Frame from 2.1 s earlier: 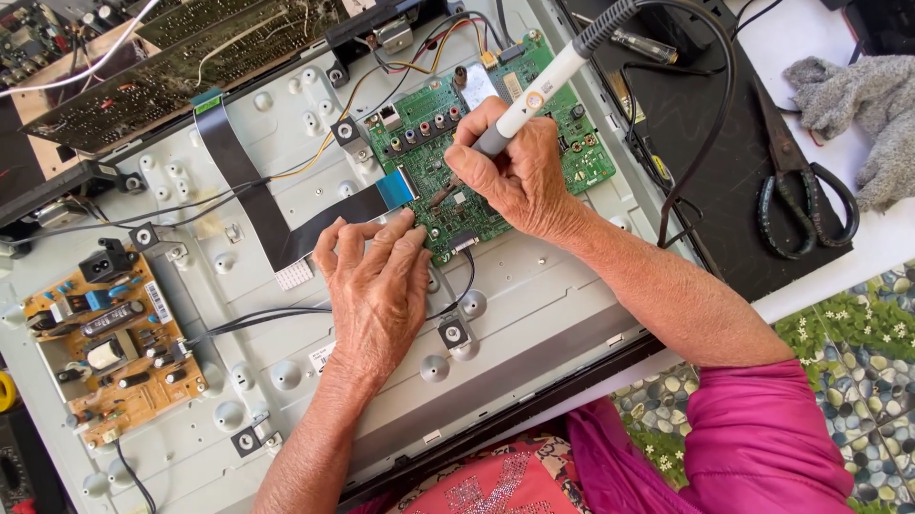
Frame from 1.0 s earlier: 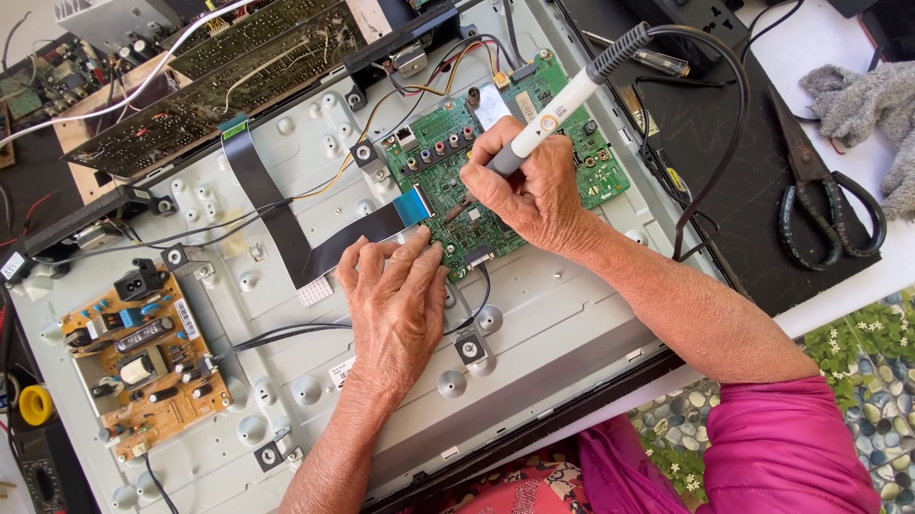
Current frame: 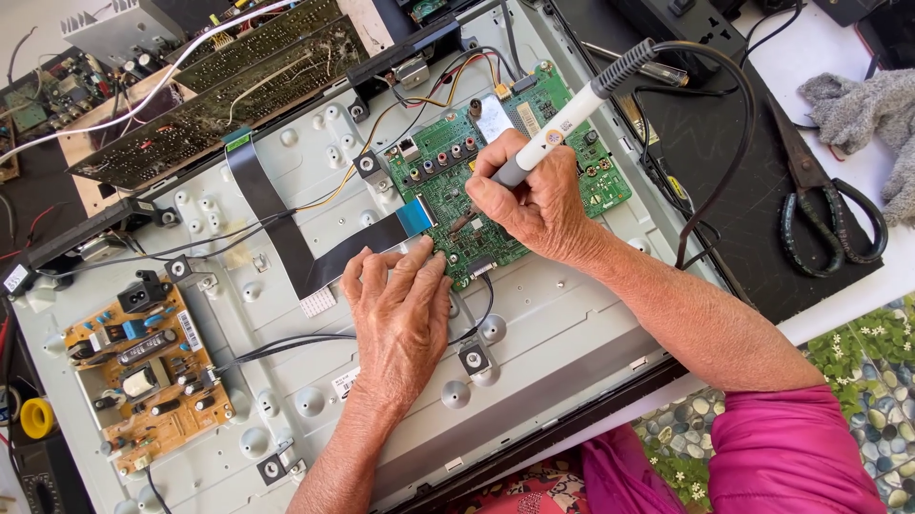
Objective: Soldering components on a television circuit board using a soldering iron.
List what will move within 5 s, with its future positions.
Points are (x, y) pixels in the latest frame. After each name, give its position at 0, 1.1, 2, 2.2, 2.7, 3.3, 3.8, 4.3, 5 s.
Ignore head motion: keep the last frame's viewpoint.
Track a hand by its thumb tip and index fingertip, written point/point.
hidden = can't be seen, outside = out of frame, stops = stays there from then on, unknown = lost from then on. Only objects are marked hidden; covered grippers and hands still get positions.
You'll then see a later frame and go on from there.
white and grey soldering iron: (552, 136) (552, 137) (548, 149) (549, 148) (552, 152) (550, 153) (550, 158) stops
right hand: (470, 175)/(483, 183) (467, 179)/(482, 186) (465, 183)/(478, 189) (466, 181)/(478, 187) (466, 181)/(477, 184) (464, 184)/(474, 185) (460, 190)/(470, 185) stops

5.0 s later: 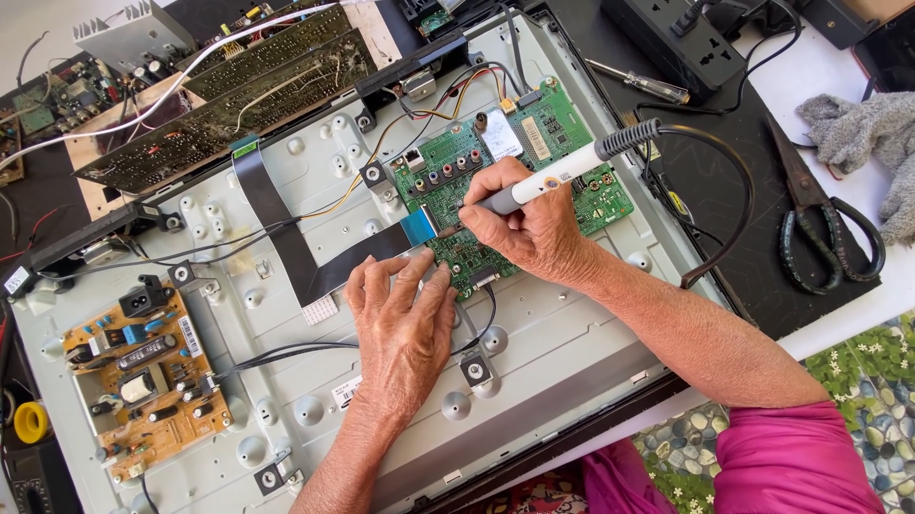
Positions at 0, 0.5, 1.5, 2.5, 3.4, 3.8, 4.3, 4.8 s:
white and grey soldering iron: (550, 178) (550, 177) (552, 179) (549, 179) (501, 125) (504, 133) (504, 135) (509, 144)
right hand: (463, 207)/(472, 198) (462, 203)/(472, 195) (464, 206)/(474, 200) (463, 208)/(472, 204) (438, 177)/(452, 185) (440, 181)/(456, 188) (441, 183)/(457, 189) (442, 191)/(457, 197)

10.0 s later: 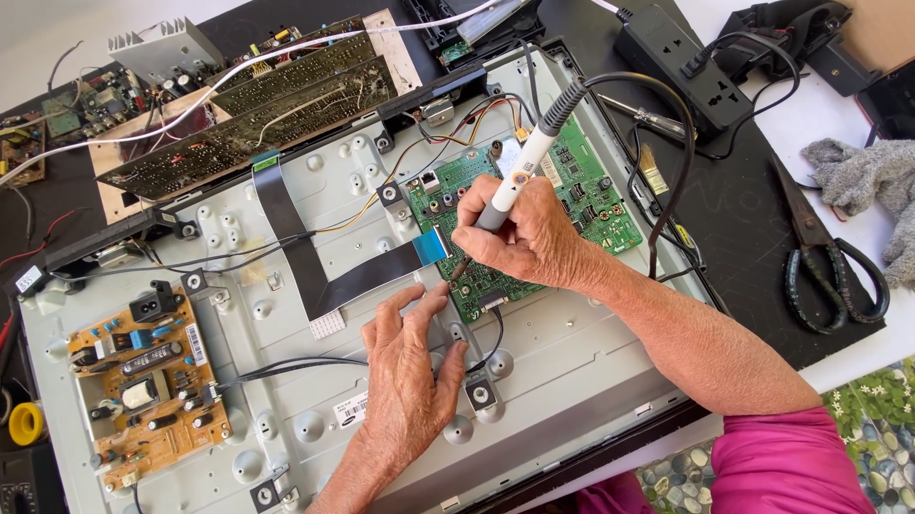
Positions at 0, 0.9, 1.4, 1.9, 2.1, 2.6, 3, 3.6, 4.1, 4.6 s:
left hand: (456, 346)/(444, 299) (447, 347)/(440, 313) (445, 344)/(440, 311) (446, 344)/(441, 312) (443, 343)/(444, 307) (442, 342)/(445, 305) (443, 343)/(448, 305) (442, 342)/(451, 309) (446, 337)/(457, 314) (439, 339)/(462, 307)

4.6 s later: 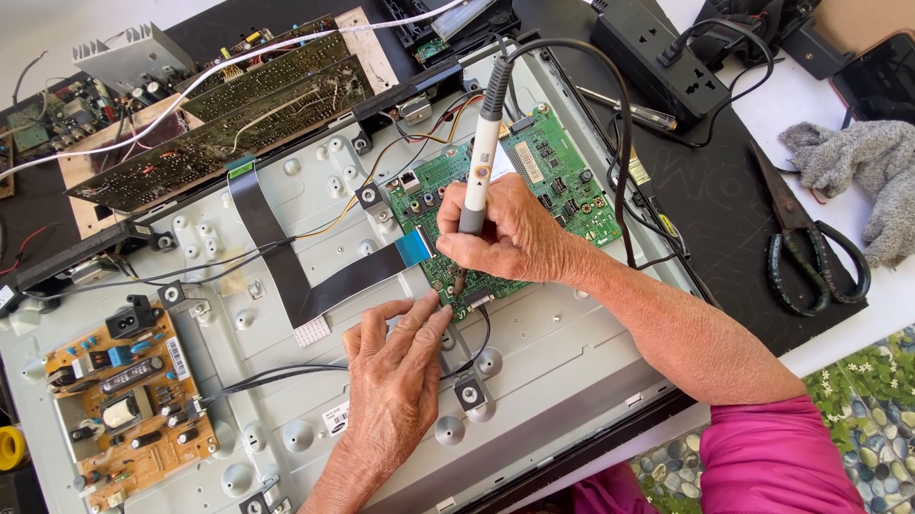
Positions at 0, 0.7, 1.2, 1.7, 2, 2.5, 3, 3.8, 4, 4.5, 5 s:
white and grey soldering iron: (480, 170) (483, 169) (506, 150) (493, 161) (489, 164) (489, 180) stops
left hand: (426, 342)/(447, 308) (437, 335)/(446, 307) (436, 312)/(449, 290) (430, 322)/(448, 290) stops
right hand: (442, 239)/(457, 240) (445, 236)/(460, 239) (456, 218)/(474, 221) (452, 227)/(472, 228) (452, 230)/(469, 231) (455, 241)/(469, 239) stops

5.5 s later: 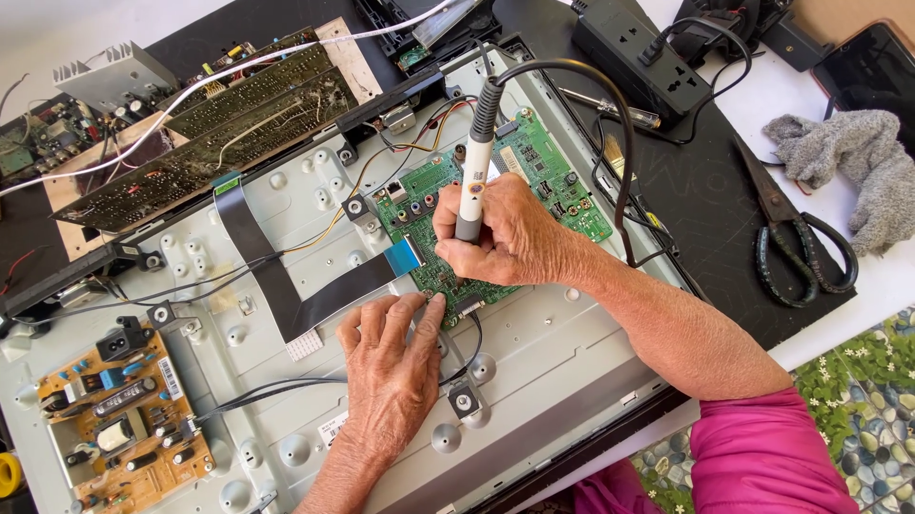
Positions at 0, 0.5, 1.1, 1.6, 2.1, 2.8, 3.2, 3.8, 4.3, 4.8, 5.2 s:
white and grey soldering iron: (475, 187) (469, 182) (485, 187) (519, 204) (529, 208) (533, 215) (528, 227) (534, 228) (584, 195) (567, 238) (561, 243)
right hand: (443, 246)/(455, 245) (438, 242)/(453, 242) (449, 248)/(461, 246) (457, 261)/(473, 251) (468, 264)/(478, 255) (468, 270)/(480, 254) (469, 277)/(476, 258) (479, 268)/(484, 250) (512, 230)/(516, 223) (493, 253)/(504, 240) (490, 254)/(503, 243)

